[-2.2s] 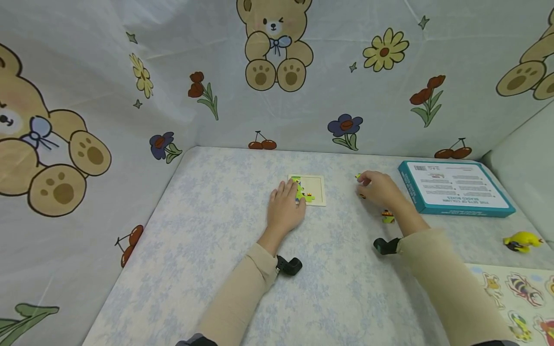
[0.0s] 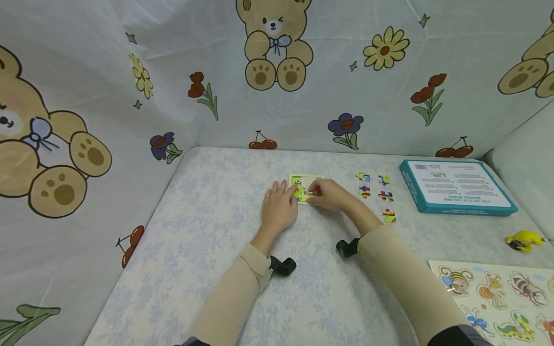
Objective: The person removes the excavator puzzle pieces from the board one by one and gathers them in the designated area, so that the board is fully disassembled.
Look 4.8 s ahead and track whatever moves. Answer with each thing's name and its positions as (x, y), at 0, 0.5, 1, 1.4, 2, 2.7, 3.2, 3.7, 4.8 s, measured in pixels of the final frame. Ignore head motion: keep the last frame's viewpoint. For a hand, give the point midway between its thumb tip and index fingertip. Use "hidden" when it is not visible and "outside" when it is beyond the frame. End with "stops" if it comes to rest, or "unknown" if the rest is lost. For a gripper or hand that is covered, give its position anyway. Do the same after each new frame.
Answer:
green puzzle piece with dark and red marks: (309, 196) (321, 196) (359, 209) (363, 213) stops
right hand: (313, 198) (327, 198) (365, 210) (370, 214) (349, 198) (306, 183) stops

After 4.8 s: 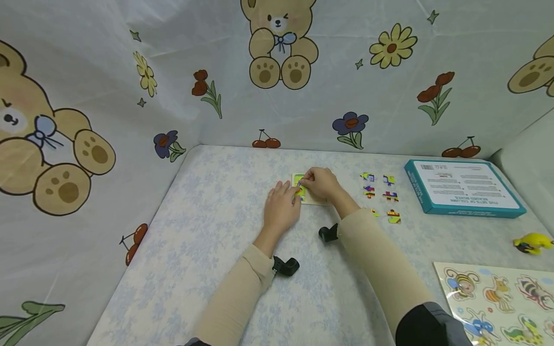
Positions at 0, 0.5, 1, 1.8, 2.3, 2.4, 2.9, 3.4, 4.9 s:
green corner puzzle piece with blue mark: (299, 178) (299, 178) (300, 178) (334, 170) (350, 171) stops
right hand: (307, 182) (307, 181) (303, 177) (337, 169) (355, 172) (356, 172) (353, 171) (316, 181) (304, 185)

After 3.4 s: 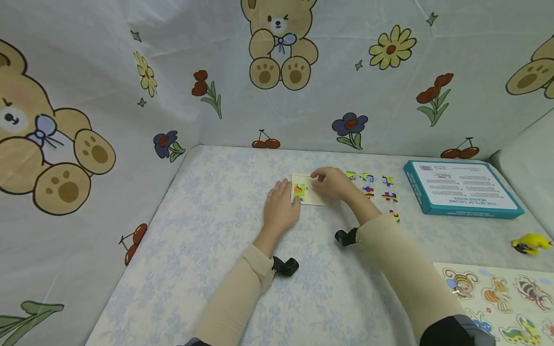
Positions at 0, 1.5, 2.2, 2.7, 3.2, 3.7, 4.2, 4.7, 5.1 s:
green and orange puzzle piece: (299, 187) (299, 186) (319, 185) (348, 189) stops
right hand: (316, 181) (304, 185) (325, 183) (353, 188) (354, 190) (341, 186) (316, 188) (301, 195) (303, 194)

